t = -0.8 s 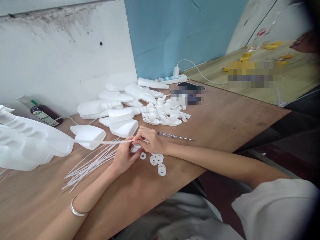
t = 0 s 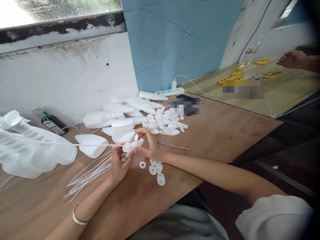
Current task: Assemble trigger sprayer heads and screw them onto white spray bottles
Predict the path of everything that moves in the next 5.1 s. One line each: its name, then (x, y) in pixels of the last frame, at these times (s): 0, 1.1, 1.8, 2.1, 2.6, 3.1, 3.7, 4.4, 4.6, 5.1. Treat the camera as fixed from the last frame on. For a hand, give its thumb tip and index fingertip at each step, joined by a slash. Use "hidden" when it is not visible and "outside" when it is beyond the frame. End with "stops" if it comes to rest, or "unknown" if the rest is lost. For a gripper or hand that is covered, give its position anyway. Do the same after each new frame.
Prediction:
white trigger sprayer head with dip tube: (133, 145) (136, 137) (141, 132) (149, 124) (163, 112) (167, 110) (169, 110) (169, 110) (169, 110) (151, 125)
white spray bottle: (92, 145) (94, 145) (92, 145) (90, 145) (84, 134) (82, 130) (79, 128) (78, 127) (79, 128) (104, 134)
left hand: (132, 151)/(125, 145) (105, 136)/(97, 137) (102, 137)/(83, 136) (101, 141)/(84, 133) (86, 140)/(78, 128) (84, 133)/(78, 121) (76, 131)/(73, 119) (78, 130)/(73, 118) (80, 131)/(76, 119) (102, 137)/(106, 126)
right hand: (134, 150)/(135, 133) (137, 138)/(133, 137) (143, 128)/(140, 128) (150, 117)/(146, 119) (163, 106)/(162, 108) (165, 106)/(164, 108) (168, 105)/(168, 107) (168, 105)/(167, 108) (167, 105)/(166, 108) (141, 131)/(144, 124)

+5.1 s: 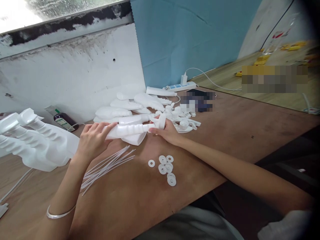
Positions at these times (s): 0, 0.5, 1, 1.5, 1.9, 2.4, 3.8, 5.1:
white trigger sprayer head with dip tube: (161, 122) (159, 131) (158, 130) (159, 129) (159, 130) (159, 128) (159, 128) (158, 131)
white spray bottle: (113, 131) (112, 137) (113, 137) (113, 136) (113, 136) (113, 136) (111, 131) (105, 129)
left hand: (110, 135)/(114, 123) (110, 141)/(115, 128) (110, 140)/(114, 129) (110, 140)/(114, 128) (110, 140)/(114, 128) (111, 141)/(117, 128) (102, 134)/(117, 124) (100, 134)/(109, 133)
right hand: (150, 128)/(153, 122) (148, 139)/(150, 131) (147, 140)/(150, 130) (148, 136)/(151, 129) (148, 140)/(151, 126) (148, 135)/(151, 124) (149, 128)/(150, 126) (149, 132)/(148, 137)

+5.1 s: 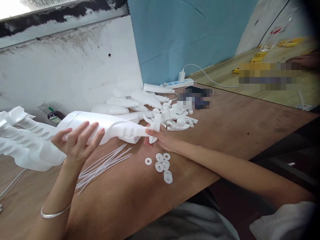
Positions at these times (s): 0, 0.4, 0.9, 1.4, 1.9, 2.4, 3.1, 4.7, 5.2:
white trigger sprayer head with dip tube: (154, 129) (151, 132) (107, 134) (20, 118) (23, 117) (35, 115) (23, 115) stops
white spray bottle: (100, 127) (98, 128) (44, 160) (50, 150) (51, 150) (65, 145) (56, 146) stops
left hand: (95, 133)/(104, 132) (110, 135)/(118, 122) (100, 135)/(108, 120) (52, 118)/(51, 116) (58, 116)/(51, 112) (63, 119)/(60, 117) (68, 140)/(54, 149) (64, 136)/(45, 146) (50, 126)/(14, 129)
right hand: (145, 130)/(145, 135) (143, 135)/(141, 134) (145, 138)/(133, 146) (138, 141)/(135, 151) (136, 143)/(134, 153) (134, 145)/(135, 154) (134, 148)/(135, 155) unknown

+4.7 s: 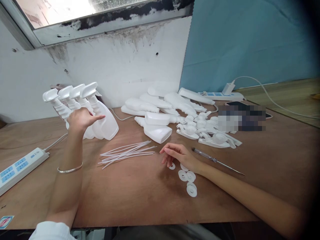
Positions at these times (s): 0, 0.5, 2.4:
white trigger sprayer head with dip tube: (89, 90) (89, 90) (80, 92)
left hand: (105, 116)/(92, 120) (98, 105)/(76, 100) (97, 106)/(80, 103)

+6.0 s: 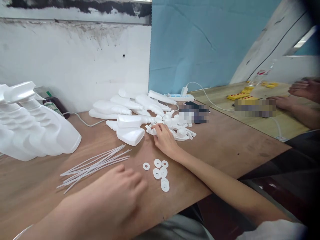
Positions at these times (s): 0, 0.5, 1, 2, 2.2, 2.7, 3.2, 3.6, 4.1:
white trigger sprayer head: (153, 130) (150, 133) (138, 154) (138, 163) stops
white ring washer: (146, 166) (146, 167) (143, 169) (139, 171) (138, 167) (139, 165) stops
right hand: (158, 135)/(152, 129) (150, 137)/(149, 130) (140, 157)/(137, 151) (138, 168)/(135, 160) stops

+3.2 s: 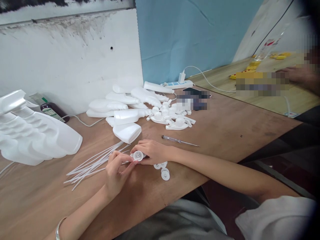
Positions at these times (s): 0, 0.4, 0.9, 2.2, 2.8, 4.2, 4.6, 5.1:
left hand: (134, 161)/(133, 162) (133, 159)/(134, 157) (134, 160)/(137, 158) (134, 162)/(139, 160) (135, 160)/(138, 160) (135, 160)/(137, 154) (135, 161)/(136, 158) (135, 160)/(139, 160)

